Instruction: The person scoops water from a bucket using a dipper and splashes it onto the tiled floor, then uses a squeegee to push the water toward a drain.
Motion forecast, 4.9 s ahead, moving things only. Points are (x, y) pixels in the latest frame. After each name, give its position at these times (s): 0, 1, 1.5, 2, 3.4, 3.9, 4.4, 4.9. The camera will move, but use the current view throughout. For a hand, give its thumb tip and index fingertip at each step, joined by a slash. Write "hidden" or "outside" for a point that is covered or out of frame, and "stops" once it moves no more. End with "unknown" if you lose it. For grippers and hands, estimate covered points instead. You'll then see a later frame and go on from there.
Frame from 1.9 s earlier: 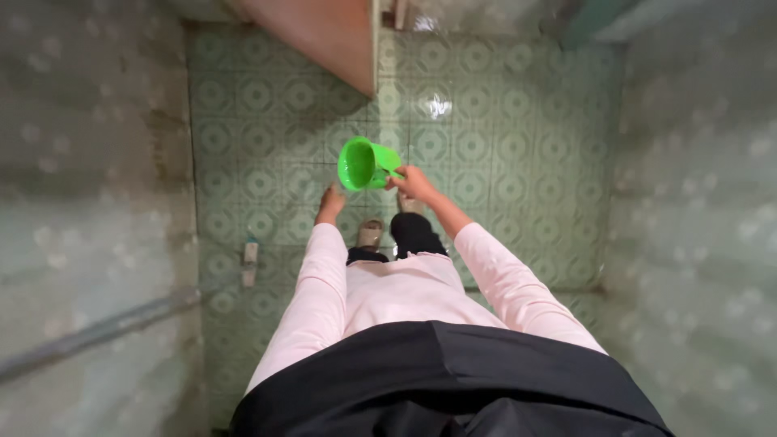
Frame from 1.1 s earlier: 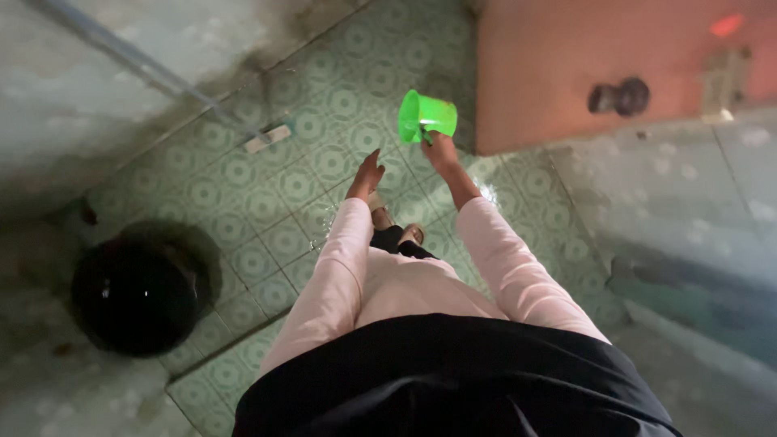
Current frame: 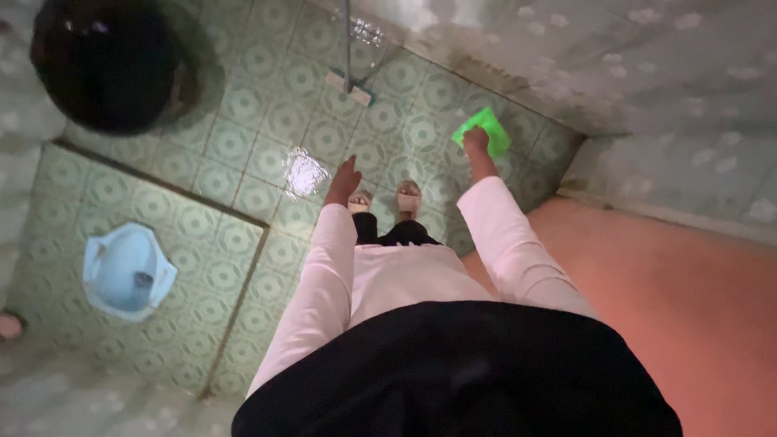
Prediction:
green plastic dipper: (482, 130) (448, 107) (321, 98) (220, 81) (101, 69) (111, 78) (113, 101) (186, 175)
left hand: (364, 166)/(358, 142) (324, 205)/(320, 187) (262, 216)/(246, 199) (149, 191)/(129, 181) (141, 131)/(133, 130) (136, 110)/(144, 110) (125, 98)/(150, 85) (206, 172)/(220, 161)
right hand: (451, 131)/(460, 127) (430, 90)/(439, 101) (321, 66)/(317, 75) (231, 86)/(228, 89) (100, 83)/(108, 76) (128, 61)/(147, 79) (149, 79)/(164, 100) (227, 157)/(236, 173)

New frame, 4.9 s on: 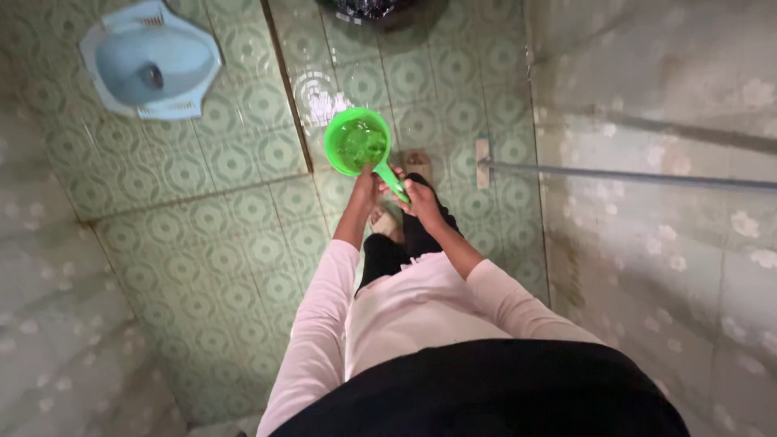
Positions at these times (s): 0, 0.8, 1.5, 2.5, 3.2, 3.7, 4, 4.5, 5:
green plastic dipper: (358, 143) (383, 234) (383, 226) (476, 193) (348, 185) (369, 158) (415, 200) (436, 158) (449, 153)
left hand: (372, 157)/(392, 164) (393, 228)/(413, 230) (407, 231)/(403, 231) (494, 214)/(493, 214) (361, 174)/(369, 187) (389, 176)/(392, 176) (432, 213)/(434, 218) (447, 151)/(454, 160) (450, 189)/(450, 175)
right hand: (408, 179)/(396, 191) (408, 237)/(401, 251) (415, 239)/(417, 258) (502, 218)/(487, 234) (362, 183)/(360, 195) (391, 187)/(385, 187) (429, 228)/(423, 240) (433, 150)/(434, 160) (451, 195)/(442, 195)

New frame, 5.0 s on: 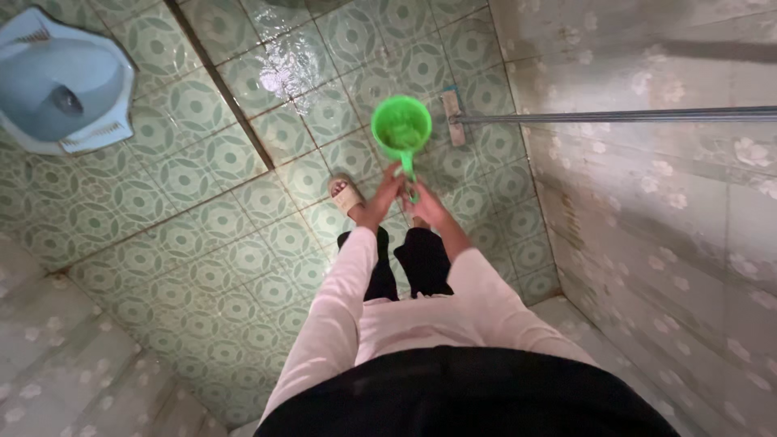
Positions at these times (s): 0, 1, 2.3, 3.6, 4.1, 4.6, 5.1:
green plastic dipper: (401, 129) (438, 87) outside (360, 8) (428, 166) (414, 169) (425, 158)
left hand: (409, 170)/(408, 153) (302, 161)/(301, 147) outside outside (400, 121)/(408, 101) (381, 125)/(381, 115) (382, 125)/(384, 111)
right hand: (412, 176)/(403, 177) (440, 98)/(425, 101) outside (385, 60)/(374, 80) (437, 203)/(419, 219) (427, 170)/(415, 183) (439, 193)/(424, 194)

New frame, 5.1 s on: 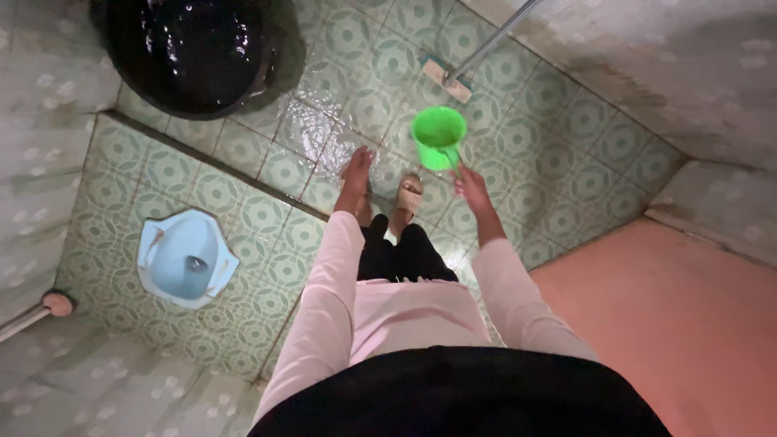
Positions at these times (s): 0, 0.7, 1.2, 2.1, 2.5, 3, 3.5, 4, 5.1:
green plastic dipper: (438, 137) (422, 55) (409, 55) outside (263, 37) (221, 45) stops
long-handled floor squeegee brush: (493, 39) (493, 39) (493, 39) (493, 39) (493, 39) (493, 39) (493, 39) (493, 39) outside
left hand: (374, 143)/(370, 131) (320, 91)/(318, 77) (259, 66)/(256, 52) (209, 75)/(217, 71) (204, 35)/(207, 32) (219, 62)/(219, 56) (184, 56)/(189, 51) (186, 4)/outside outside
right hand: (459, 160)/(448, 170) outside/(381, 26) (386, 39)/(372, 37) outside outside outside outside outside outside

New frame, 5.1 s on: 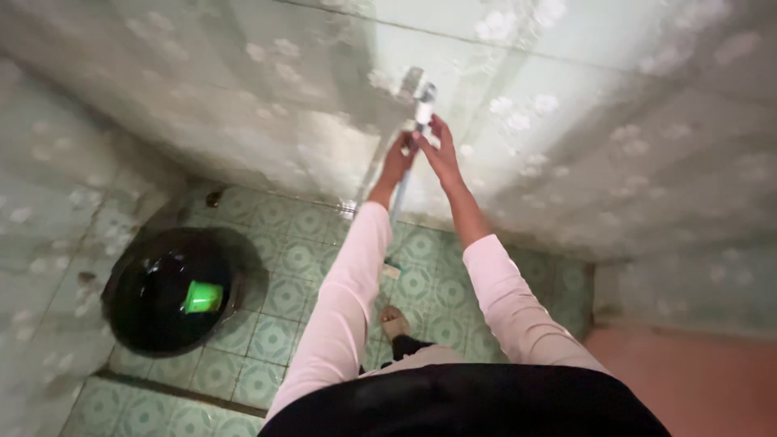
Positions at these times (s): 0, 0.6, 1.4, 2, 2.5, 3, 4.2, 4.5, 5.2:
long-handled floor squeegee brush: (402, 188) (324, 250) outside (339, 359) (333, 335) (304, 353) (273, 400) (274, 402) (275, 396)
left hand: (422, 139)/(416, 126) (314, 253)/(302, 240) outside (371, 353)/(365, 353) (378, 333)/(373, 333) (339, 360)/(337, 356) (314, 431)/(302, 431) (315, 435)/(302, 433) outside
right hand: (420, 136)/(431, 123) (265, 239)/(275, 233) outside (369, 393)/(364, 390) (374, 340)/(376, 356) (353, 371)/(344, 357) outside outside outside

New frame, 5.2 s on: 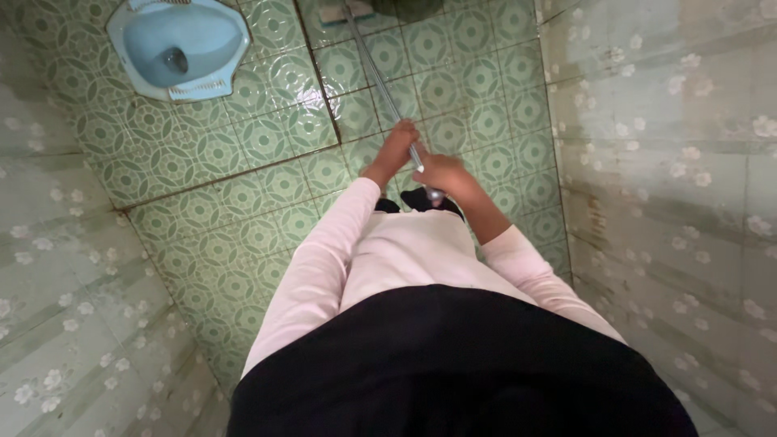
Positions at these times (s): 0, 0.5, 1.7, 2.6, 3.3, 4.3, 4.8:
left hand: (419, 145)/(415, 144) (423, 146)/(422, 142) (402, 130)/(405, 125) (414, 137)/(406, 133) (408, 139)/(410, 132) (412, 132)/(408, 129) (406, 90)/(400, 91)
right hand: (416, 174)/(424, 169) (427, 150)/(423, 156) (412, 149)/(406, 152) (423, 160)/(417, 150) (398, 175)/(409, 175) (404, 171)/(411, 171) (395, 127)/(404, 127)

